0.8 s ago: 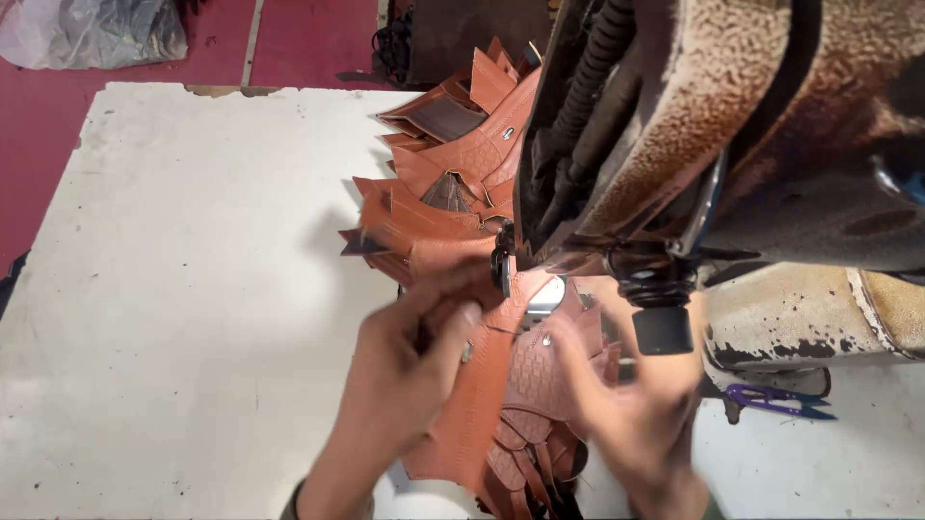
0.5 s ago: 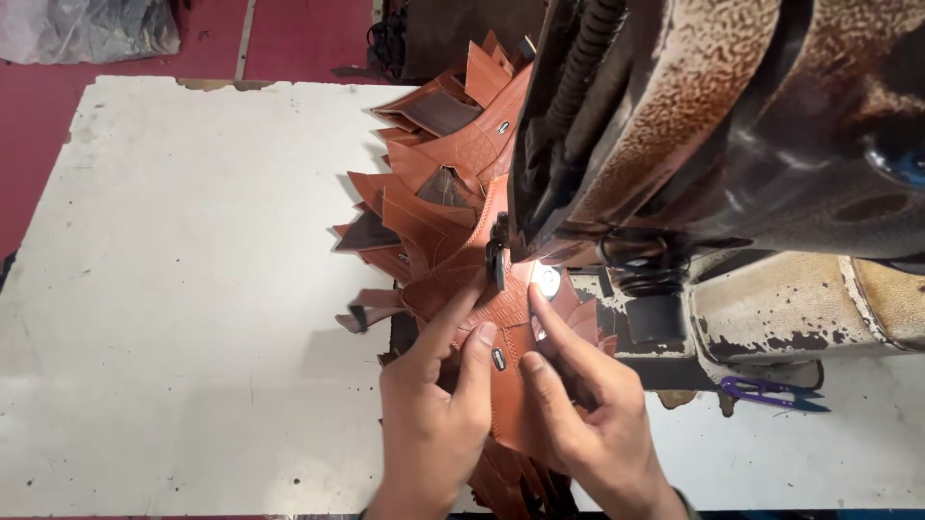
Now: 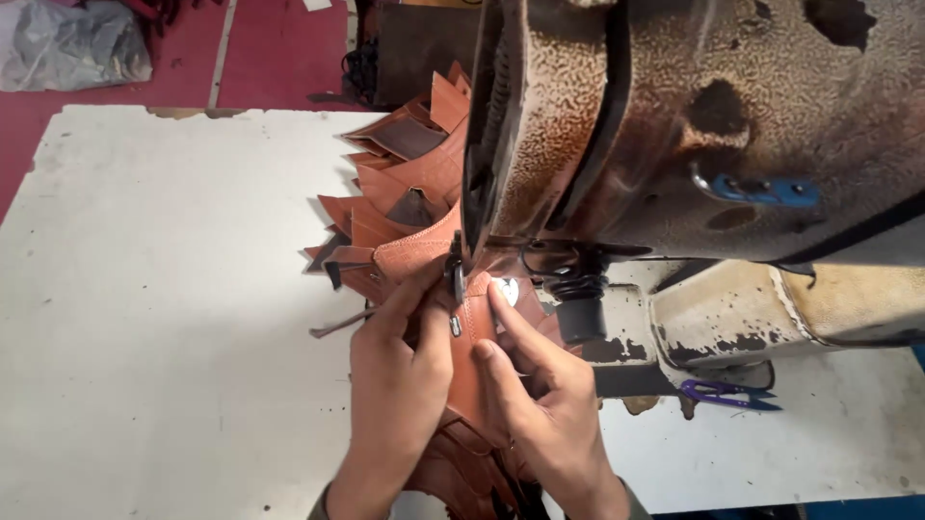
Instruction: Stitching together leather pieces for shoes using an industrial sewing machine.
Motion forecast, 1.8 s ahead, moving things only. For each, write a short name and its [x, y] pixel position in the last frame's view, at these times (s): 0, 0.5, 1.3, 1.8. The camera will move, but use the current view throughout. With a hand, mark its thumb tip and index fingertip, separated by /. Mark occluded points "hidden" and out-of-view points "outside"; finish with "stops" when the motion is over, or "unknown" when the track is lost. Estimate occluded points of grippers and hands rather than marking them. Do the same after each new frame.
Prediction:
brown leather shoe upper piece: [471, 315] [475, 319] [438, 284] [428, 261]
left hand: [441, 298]/[442, 267] [447, 245]/[460, 214] [442, 317]/[453, 292] [445, 297]/[457, 277]
right hand: [489, 358]/[497, 294] [494, 351]/[505, 289] [568, 407]/[568, 382] [604, 450]/[598, 429]

